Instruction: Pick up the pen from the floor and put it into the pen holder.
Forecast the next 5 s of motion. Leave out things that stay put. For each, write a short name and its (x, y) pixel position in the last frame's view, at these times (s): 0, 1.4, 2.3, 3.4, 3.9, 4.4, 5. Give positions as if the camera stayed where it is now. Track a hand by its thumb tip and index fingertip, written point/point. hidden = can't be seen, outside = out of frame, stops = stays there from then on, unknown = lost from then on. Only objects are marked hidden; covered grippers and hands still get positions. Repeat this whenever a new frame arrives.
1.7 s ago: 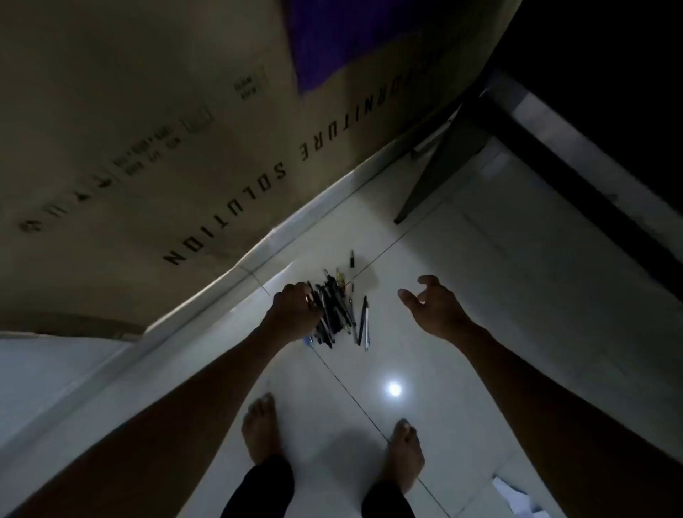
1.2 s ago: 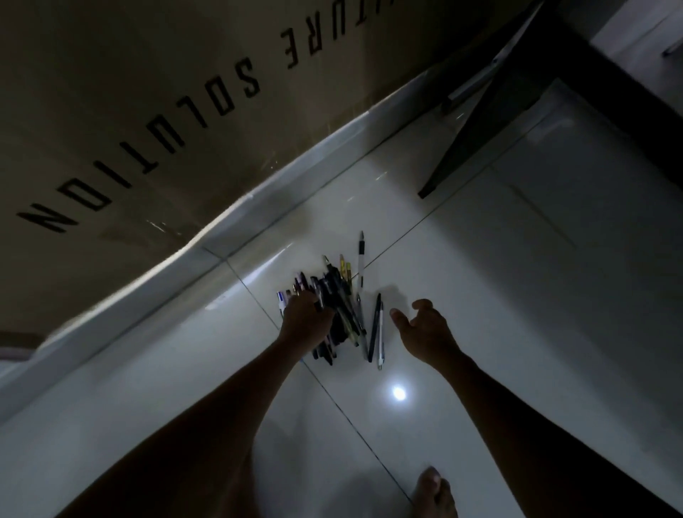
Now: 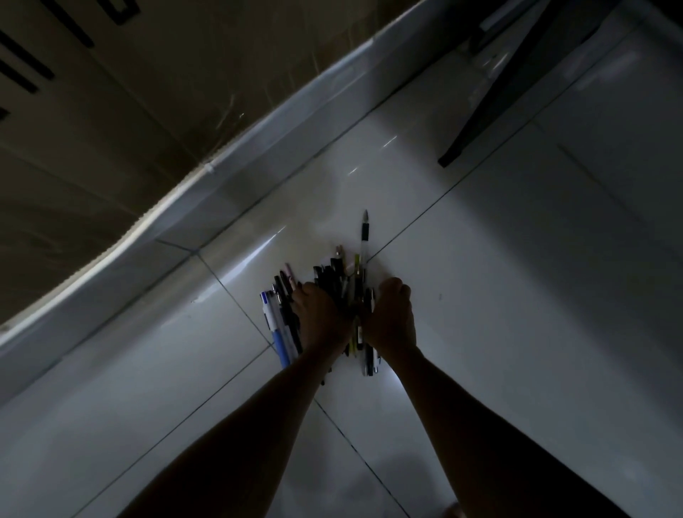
bunch of black pens: (332, 304) (329, 302) (325, 308) (333, 314) (328, 334) (330, 328) (331, 334)
bunch of black, silver and yellow pens: (367, 324) (359, 317) (355, 321) (374, 315) (378, 312) (361, 335) (368, 348)
left hand: (358, 304)/(314, 284) (332, 283)/(322, 282) (334, 297)/(319, 288) (357, 302)/(361, 299) (354, 332)/(356, 330) (347, 298)/(357, 310) (354, 308)/(361, 316)
right hand: (353, 304)/(380, 286) (348, 286)/(380, 278) (353, 306)/(367, 294) (374, 285)/(375, 288) (388, 271)/(383, 279) (351, 288)/(352, 301) (364, 299)/(366, 308)

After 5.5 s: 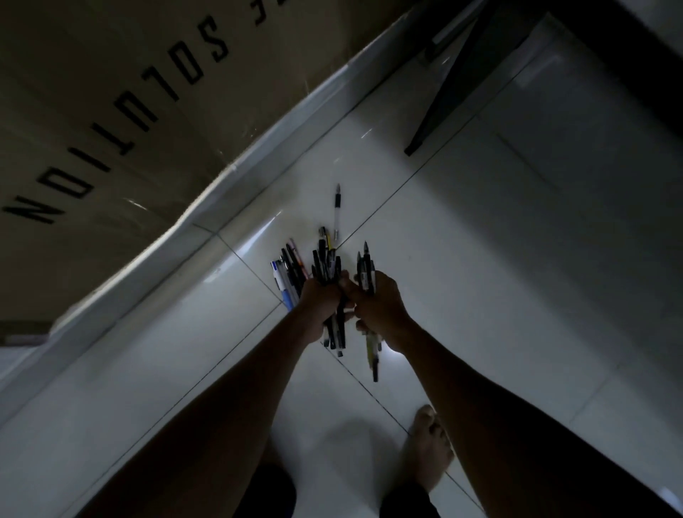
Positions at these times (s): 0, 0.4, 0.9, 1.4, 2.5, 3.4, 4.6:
bunch of black pens: (331, 299) (327, 299) (410, 396) hidden hidden hidden hidden
bunch of black, silver and yellow pens: (369, 308) (411, 311) (668, 410) hidden hidden hidden hidden
left hand: (346, 273)/(352, 285) (377, 261)/(362, 294) unknown
right hand: (340, 275)/(346, 287) (382, 254)/(400, 279) unknown

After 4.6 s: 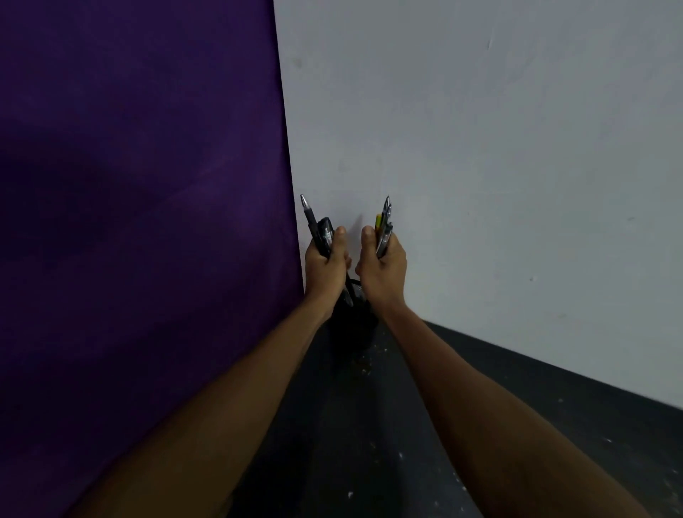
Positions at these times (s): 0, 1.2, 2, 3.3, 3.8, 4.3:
bunch of black pens: (333, 256) (349, 282) (351, 305) stops
bunch of black, silver and yellow pens: (379, 251) (373, 281) (367, 304) stops
left hand: (340, 229)/(344, 247) (364, 247)/(372, 255) (354, 246)/(365, 244) (333, 283)/(332, 276) (316, 429)/(315, 407) outside
right hand: (368, 227)/(365, 245) (379, 246)/(370, 254) (395, 243)/(368, 253) (382, 278)/(378, 281) (376, 411)/(372, 411) outside

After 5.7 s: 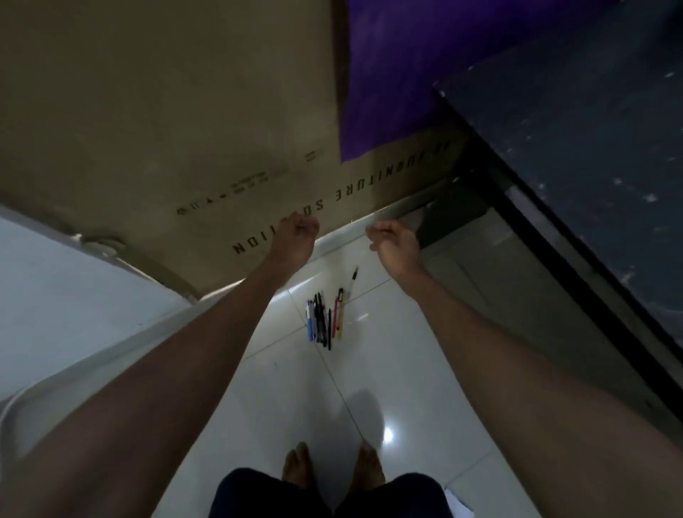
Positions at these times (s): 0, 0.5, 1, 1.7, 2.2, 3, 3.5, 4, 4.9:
left hand: (310, 233)/(318, 230) (309, 287)/(315, 288) (322, 308)/(304, 301) (319, 310)/(302, 301) (316, 307)/(302, 299) (321, 314)/(312, 312) (321, 313)/(318, 313) (324, 316)/(317, 313) (317, 311)/(313, 312)
right hand: (365, 230)/(368, 231) (353, 287)/(355, 287) (347, 294)/(351, 283) (347, 299)/(347, 284) (346, 299)/(347, 285) (321, 318)/(341, 305) (325, 313)/(331, 306) (329, 317)/(337, 310) (328, 325)/(335, 322)

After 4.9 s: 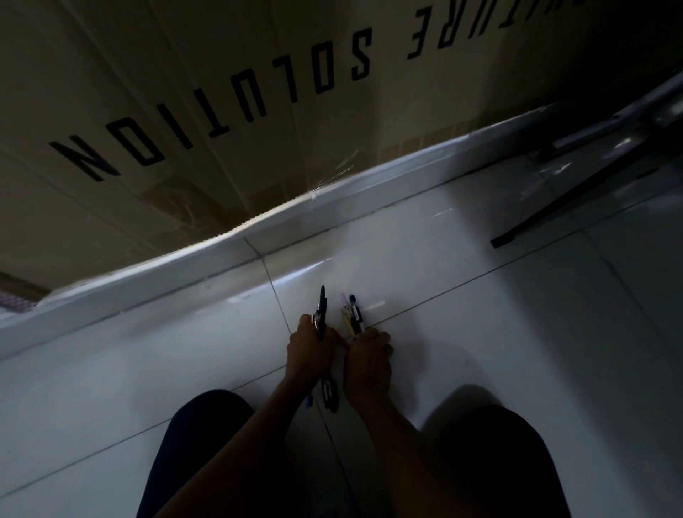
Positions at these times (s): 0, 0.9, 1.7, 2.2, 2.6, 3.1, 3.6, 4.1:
bunch of blue and black pens: (322, 349) (315, 339) (318, 386) (344, 406) outside hidden hidden hidden
bunch of red, yellow and pink pens: (356, 336) (372, 338) (406, 358) (419, 370) (502, 439) hidden hidden hidden
left hand: (328, 329)/(320, 329) (342, 305)/(333, 319) (360, 333)/(336, 354) (381, 345)/(366, 374) (449, 396)/(405, 465) unknown
right hand: (347, 357)/(362, 351) (346, 308)/(350, 331) (387, 318)/(391, 357) (400, 329)/(397, 365) (465, 359)/(470, 438) unknown

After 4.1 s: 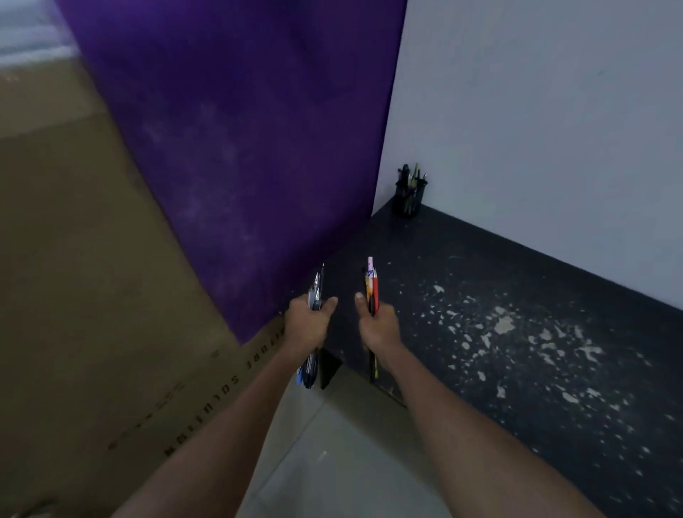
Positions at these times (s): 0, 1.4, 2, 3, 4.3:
bunch of blue and black pens: (312, 328) (386, 192) (399, 151) (403, 164) (406, 177)
bunch of red, yellow and pink pens: (372, 316) (429, 199) (440, 150) (431, 163) (415, 178)
left hand: (334, 298)/(332, 307) (400, 176)/(397, 180) (408, 136)/(405, 143) (414, 146)/(413, 158) (407, 150)/(414, 160)
right hand: (358, 293)/(363, 318) (423, 185)/(422, 196) (438, 138)/(435, 152) (426, 152)/(419, 162) (412, 161)/(423, 162)

